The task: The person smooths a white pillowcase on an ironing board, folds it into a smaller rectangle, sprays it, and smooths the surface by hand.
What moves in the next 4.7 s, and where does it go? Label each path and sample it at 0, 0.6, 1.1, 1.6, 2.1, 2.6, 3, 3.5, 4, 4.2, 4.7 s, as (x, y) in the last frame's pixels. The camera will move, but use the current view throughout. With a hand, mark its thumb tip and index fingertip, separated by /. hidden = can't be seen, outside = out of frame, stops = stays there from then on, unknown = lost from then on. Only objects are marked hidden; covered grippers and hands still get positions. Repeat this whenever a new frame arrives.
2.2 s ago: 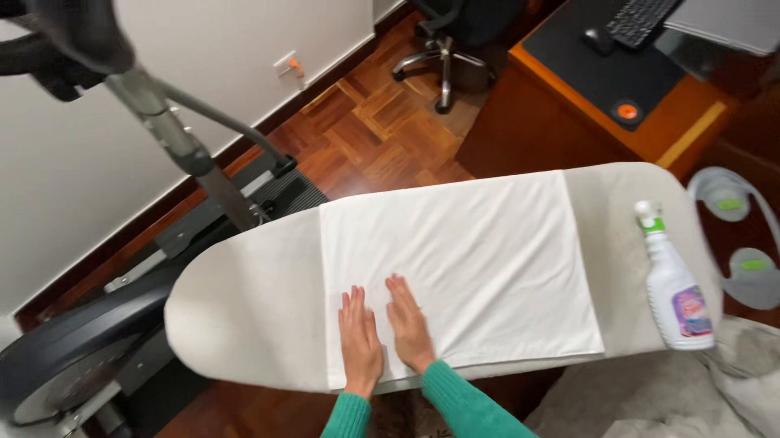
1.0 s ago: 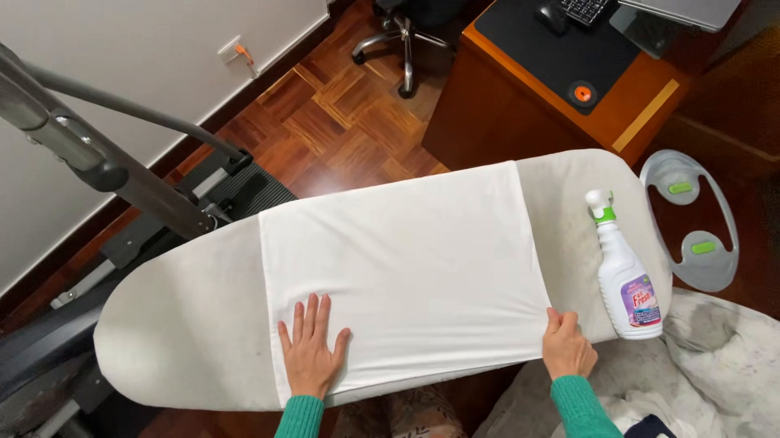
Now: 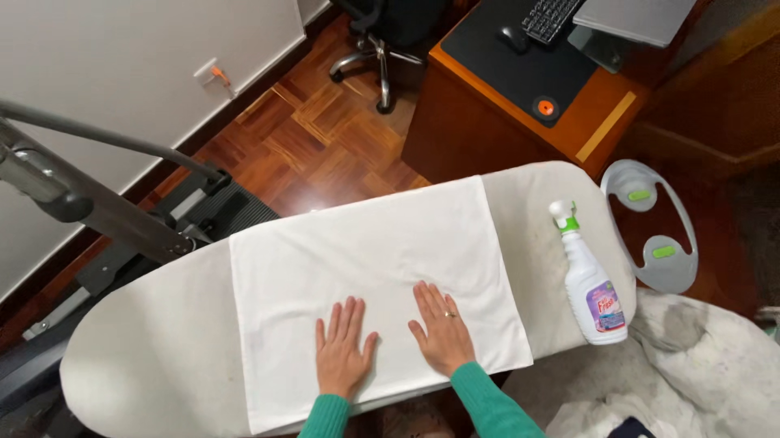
left hand: (376, 333)/(360, 299) (267, 361)/(230, 343) (401, 327)/(389, 295) (316, 355)/(286, 326) (239, 393)/(226, 399) (262, 415)/(262, 423) (261, 430)/(241, 427) (395, 352)/(391, 321) (332, 373)/(299, 338) (294, 383)/(265, 354) (382, 326)/(372, 296)
right hand: (410, 321)/(416, 287) (498, 296)/(520, 270) (403, 324)/(411, 287) (460, 310)/(479, 274) (531, 334)/(539, 333) (521, 352)/(529, 354) (528, 358)/(539, 362) (393, 339)/(388, 310) (444, 329)/(459, 290) (470, 319)/(486, 284) (384, 323)/(389, 292)

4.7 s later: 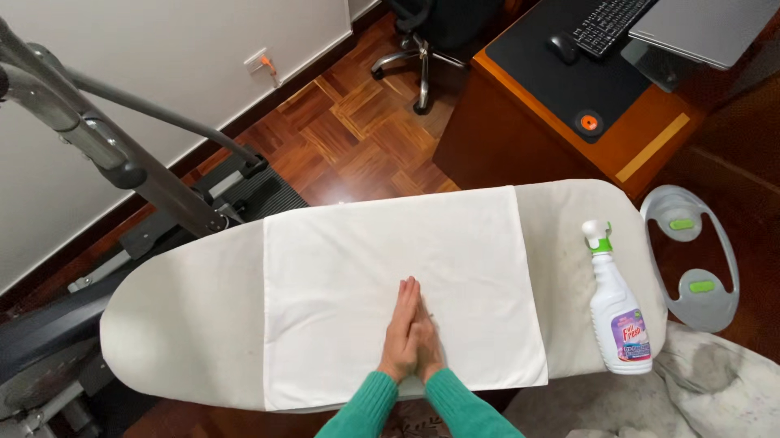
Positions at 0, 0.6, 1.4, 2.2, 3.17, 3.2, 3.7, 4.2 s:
left hand: (398, 321)/(391, 290) (409, 320)/(391, 286) (302, 334)/(272, 308) (273, 376)/(258, 405) (392, 289)/(389, 262) (392, 289)/(388, 261) (282, 296)/(266, 271) (380, 254)/(376, 228)
right hand: (400, 318)/(408, 288) (404, 316)/(407, 284) (519, 303)/(533, 280) (542, 352)/(551, 361) (397, 289)/(394, 262) (397, 289)/(394, 262) (500, 275)/(522, 249) (384, 254)/(381, 229)

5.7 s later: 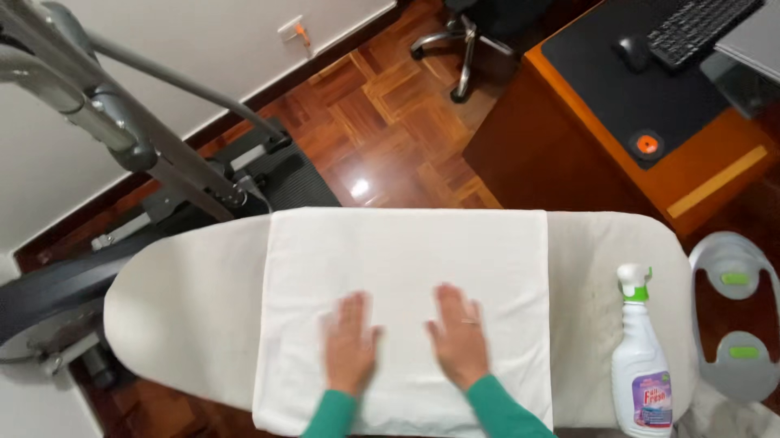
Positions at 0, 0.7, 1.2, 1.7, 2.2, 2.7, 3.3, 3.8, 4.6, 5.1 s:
white pillowcase: (406, 319) (410, 320) (427, 218) (416, 274) (406, 280) (408, 279) (413, 281) (413, 281) (420, 279) (418, 284)
left hand: (377, 329)/(363, 296) (267, 359)/(272, 366) (209, 194)/(194, 186) (300, 298)/(280, 267) (283, 326)/(281, 321) (393, 283)/(384, 255) (389, 280)/(363, 255) (313, 276)/(275, 263) (349, 337)/(335, 302) (270, 325)/(245, 314)
right hand: (429, 323)/(438, 290) (551, 360)/(554, 363) (667, 194)/(673, 191) (545, 291)/(552, 298) (532, 325)/(549, 334) (427, 290)/(441, 269) (430, 289)/(458, 264) (507, 295)/(542, 277) (498, 330)/(511, 298) unknown

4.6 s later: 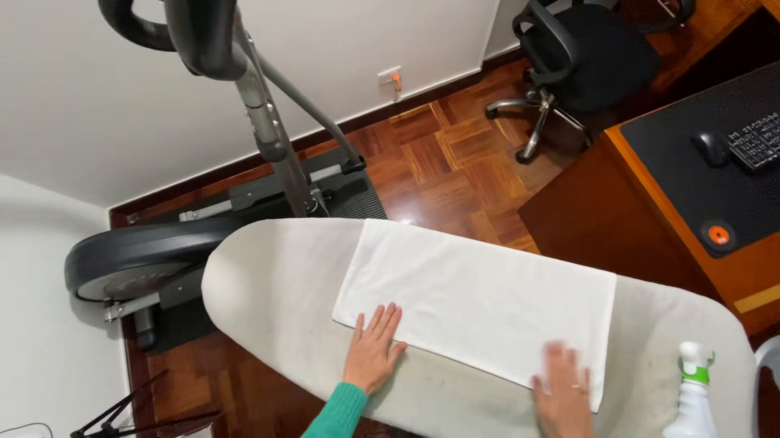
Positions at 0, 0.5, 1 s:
left hand: (401, 343)/(395, 307) (335, 313)/(315, 298) (344, 284)/(343, 292)

